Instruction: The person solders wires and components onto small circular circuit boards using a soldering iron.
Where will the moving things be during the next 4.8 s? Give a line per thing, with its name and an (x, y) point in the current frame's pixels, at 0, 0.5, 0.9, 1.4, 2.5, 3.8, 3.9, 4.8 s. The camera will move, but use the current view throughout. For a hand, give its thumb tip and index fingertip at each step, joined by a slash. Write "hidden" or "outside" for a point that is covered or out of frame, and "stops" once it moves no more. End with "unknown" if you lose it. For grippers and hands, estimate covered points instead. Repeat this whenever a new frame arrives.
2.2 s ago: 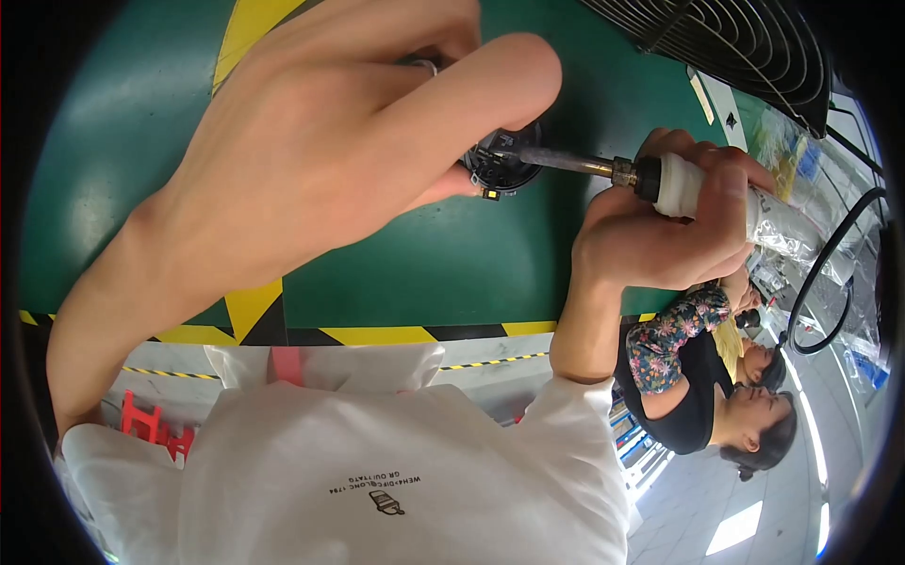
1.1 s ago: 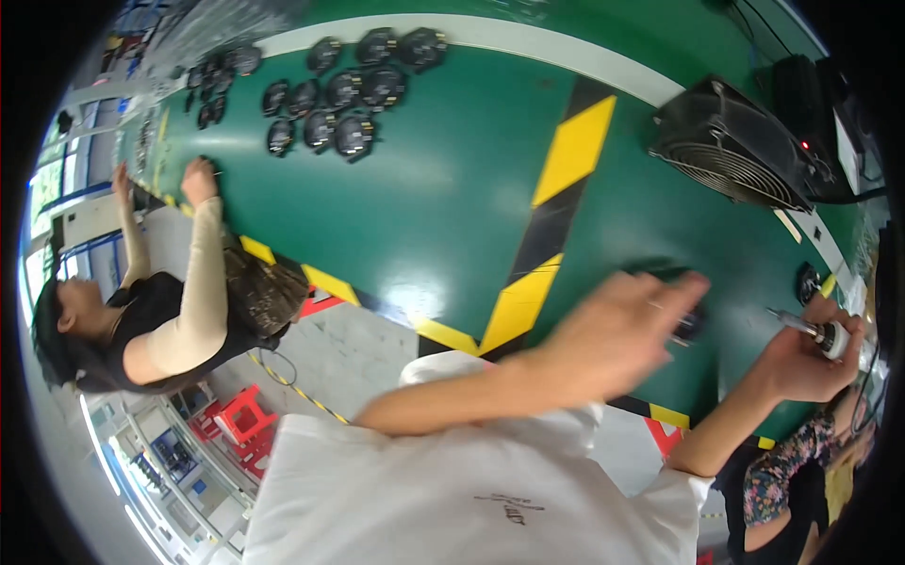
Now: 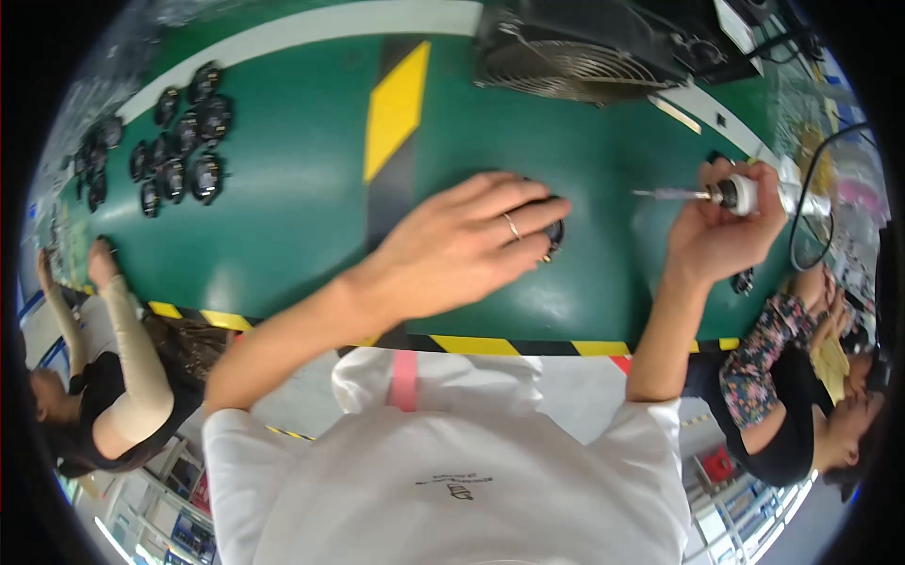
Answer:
white-handled soldering iron: (738, 195) (663, 218) (662, 210) (664, 212) (646, 205) (655, 187) (652, 178) (656, 189)
round black case with circuit board: (542, 232) (543, 219) (545, 214) (543, 209) (541, 211) (531, 203) (527, 197) (538, 205)
left hand: (519, 260)/(528, 245) (495, 236)/(529, 224) (501, 235)/(528, 217) (496, 235)/(523, 209) (488, 232)/(525, 204) (485, 228)/(516, 198) (481, 225)/(511, 194) (491, 229)/(520, 199)
right hand: (774, 190)/(756, 170) (685, 193)/(689, 193) (684, 186)/(686, 186) (693, 193)/(687, 181) (668, 174)/(665, 165) (686, 159)/(670, 147) (682, 151)/(667, 140) (683, 161)/(671, 146)

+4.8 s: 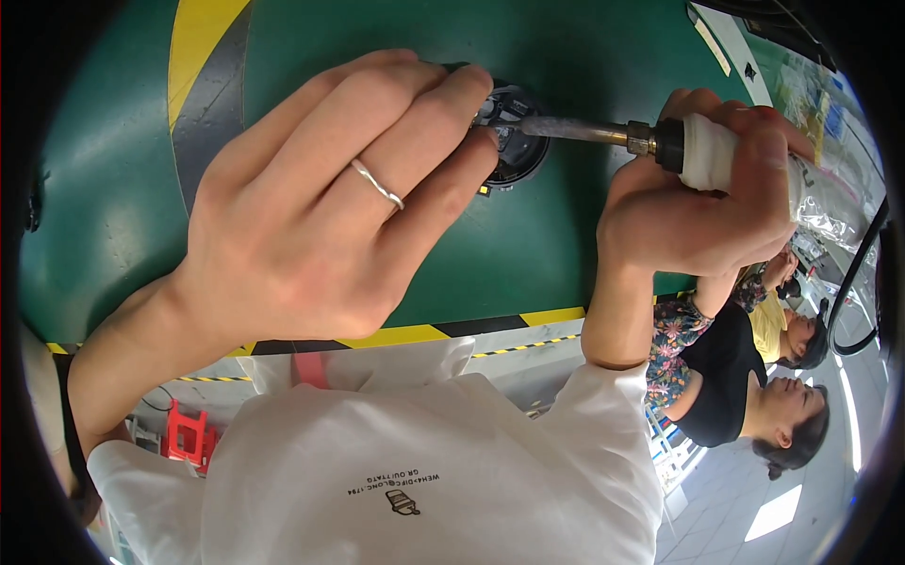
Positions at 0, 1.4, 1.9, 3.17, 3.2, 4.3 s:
white-handled soldering iron: (704, 151) (695, 162) (692, 157) (763, 189) (766, 191) (683, 188)
round black case with circuit board: (502, 136) (489, 150) (498, 150) hidden hidden hidden
round black case with circuit board: hidden hidden hidden (112, 164) (133, 165) (479, 171)
left hand: (405, 168)/(464, 119) (443, 165)/(505, 81) (435, 164)/(495, 87) (136, 210)/(98, 195) (156, 210)/(117, 193) (421, 191)/(443, 168)
right hand: (767, 140)/(741, 101) (759, 147)/(739, 111) (751, 136)/(724, 106) (811, 196)/(804, 166) (813, 196)/(805, 166) (739, 167)/(742, 141)

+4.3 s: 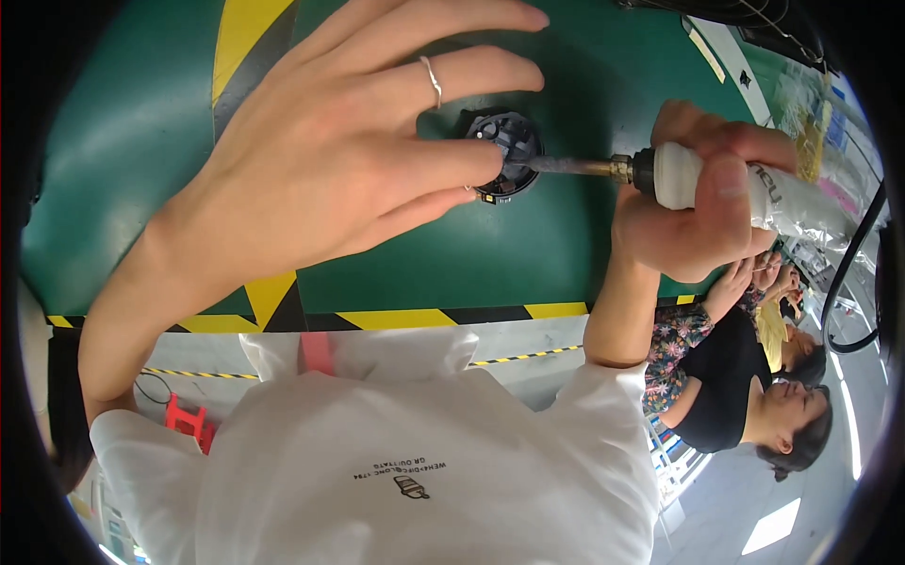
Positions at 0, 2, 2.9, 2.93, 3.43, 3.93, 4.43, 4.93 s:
white-handled soldering iron: (677, 177) hidden (678, 162) (678, 161) (702, 173) (709, 218) (750, 246) (781, 235)
round black case with circuit board: (502, 153) (504, 156) (506, 164) (509, 163) (534, 157) (609, 196) (562, 175) hidden
left hand: (447, 174)/(469, 151) (457, 167)/(482, 150) (461, 179)/(500, 154) (464, 179)/(503, 154) (495, 177)/(503, 141) (554, 202)/(596, 184) (502, 192)/(550, 144) (227, 54)/(197, 35)

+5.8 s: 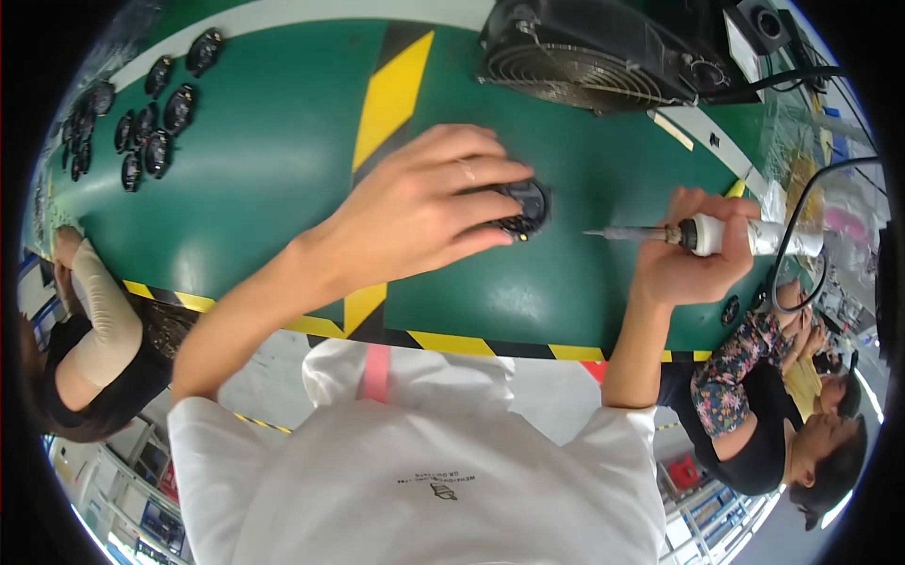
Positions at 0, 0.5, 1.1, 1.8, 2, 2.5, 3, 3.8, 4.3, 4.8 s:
white-handled soldering iron: (707, 234) (649, 221) (634, 218) (653, 213) (646, 211) (650, 205) (652, 200) (655, 207) (642, 208) (653, 207)
round black case with circuit board: (519, 206) (532, 233) hidden hidden hidden hidden hidden hidden hidden hidden
left hand: (495, 238)/(505, 208) (497, 254)/(512, 230) unknown
right hand: (743, 222)/(728, 209) (674, 200)/(672, 196) (662, 198)/(655, 183) (688, 200)/(674, 179) (680, 196)/(667, 176) (681, 186)/(668, 172) (685, 183)/(666, 169) (685, 192)/(662, 180) (673, 195)/(660, 172) (680, 191)/(663, 168)

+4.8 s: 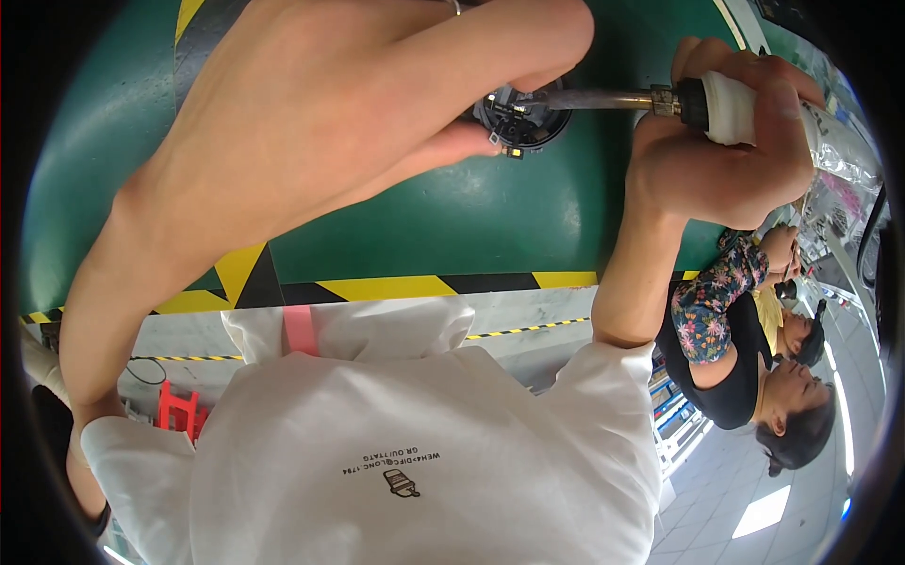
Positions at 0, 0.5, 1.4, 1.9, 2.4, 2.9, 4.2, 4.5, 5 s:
white-handled soldering iron: (727, 109) (717, 103) (826, 213) (828, 159) (797, 117) (741, 125) (714, 108) (729, 111) (724, 105)
round black case with circuit board: hidden hidden hidden hidden outside (497, 81) (504, 78) stops
right hand: (779, 109)/(751, 64) (781, 109)/(750, 61) (866, 231)/(863, 175) (856, 185)/(841, 127) (840, 136)/(806, 83) (793, 105)/(770, 88) (770, 85)/(749, 69) (791, 102)/(760, 79) (782, 87)/(752, 70)

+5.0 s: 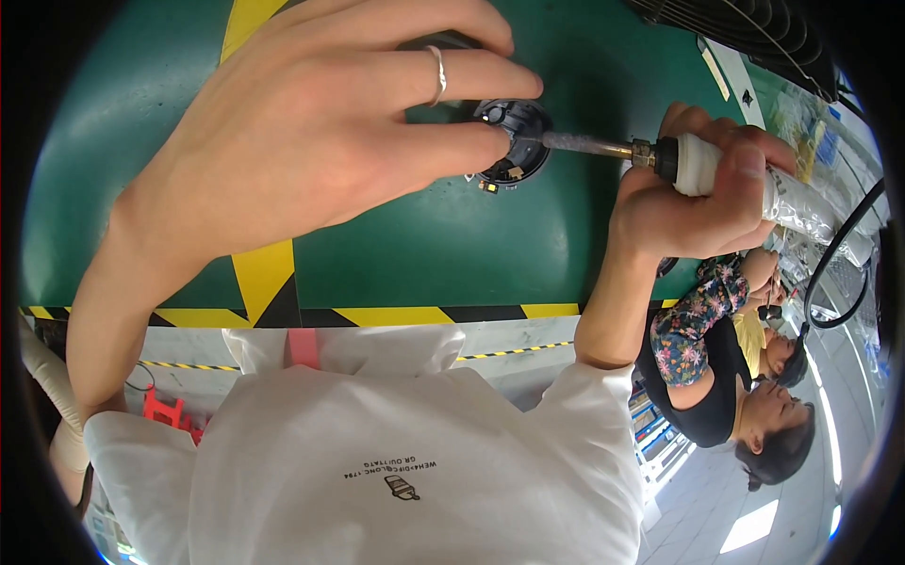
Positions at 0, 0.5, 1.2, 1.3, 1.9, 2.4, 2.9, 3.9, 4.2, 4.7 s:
white-handled soldering iron: (696, 165) (704, 168) (692, 159) (691, 151) (684, 161) (683, 159) (717, 181) (753, 215) (757, 209) (700, 177)
round black case with circuit board: (508, 141) (508, 141) (512, 143) (510, 140) (507, 144) (506, 140) (508, 140) (664, 172) (664, 172) hidden
round black case with circuit board: hidden hidden hidden hidden hidden hidden hidden hidden (369, 70) (513, 131)
left hand: (479, 150)/(508, 114) (470, 138)/(490, 131) (459, 151)/(489, 139) (458, 151)/(485, 134) (441, 163)/(454, 116) (436, 166)/(446, 110) (435, 163)/(422, 124) unknown
right hand: (749, 150)/(727, 130) (757, 152)/(732, 134) (749, 144)/(728, 124) (746, 137)/(729, 118) (732, 137)/(721, 124) (732, 132)/(726, 119) (779, 175)/(757, 153) (795, 215)/(784, 194) (798, 217)/(785, 190) (732, 150)/(729, 153)

